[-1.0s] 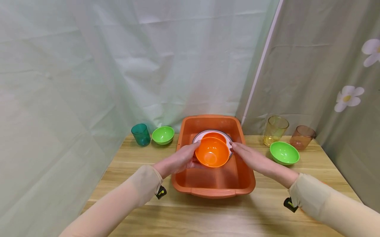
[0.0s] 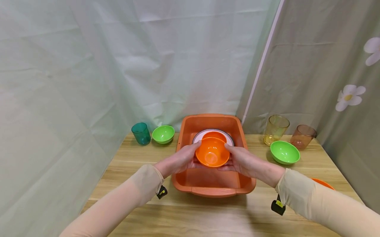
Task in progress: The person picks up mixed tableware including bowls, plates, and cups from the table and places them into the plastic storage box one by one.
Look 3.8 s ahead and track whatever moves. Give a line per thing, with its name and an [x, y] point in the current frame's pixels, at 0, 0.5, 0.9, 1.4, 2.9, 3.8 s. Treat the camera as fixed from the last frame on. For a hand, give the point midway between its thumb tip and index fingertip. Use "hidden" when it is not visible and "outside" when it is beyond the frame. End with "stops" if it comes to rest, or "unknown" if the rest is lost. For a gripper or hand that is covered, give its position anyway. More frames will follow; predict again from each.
orange plastic bowl: [213, 152] [213, 150] [217, 143] [222, 131] [215, 139] [212, 141]
left hand: [200, 144] [199, 143] [190, 137] [196, 148] [208, 170] [204, 165]
right hand: [214, 147] [215, 145] [220, 138] [225, 128] [217, 134] [215, 130]

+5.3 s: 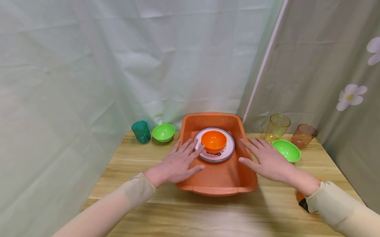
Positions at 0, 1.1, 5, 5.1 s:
left hand: [198, 156] [235, 167] [271, 187] [270, 186]
right hand: [235, 150] [280, 140] unknown

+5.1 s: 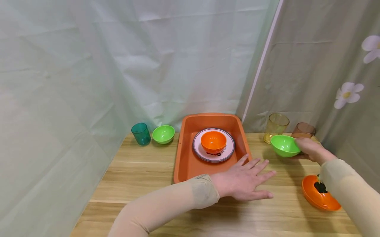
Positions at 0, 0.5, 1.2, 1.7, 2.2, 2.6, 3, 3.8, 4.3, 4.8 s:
green plastic bowl: [286, 145] [286, 145] [274, 140] [248, 140] [222, 145] [218, 146] [217, 146] stops
left hand: [270, 185] [254, 175] [217, 160] [194, 154] [183, 153] [183, 144] [191, 141] [199, 146] [199, 145] [198, 143]
right hand: [287, 141] [287, 140] [276, 135] [249, 135] [224, 138] stops

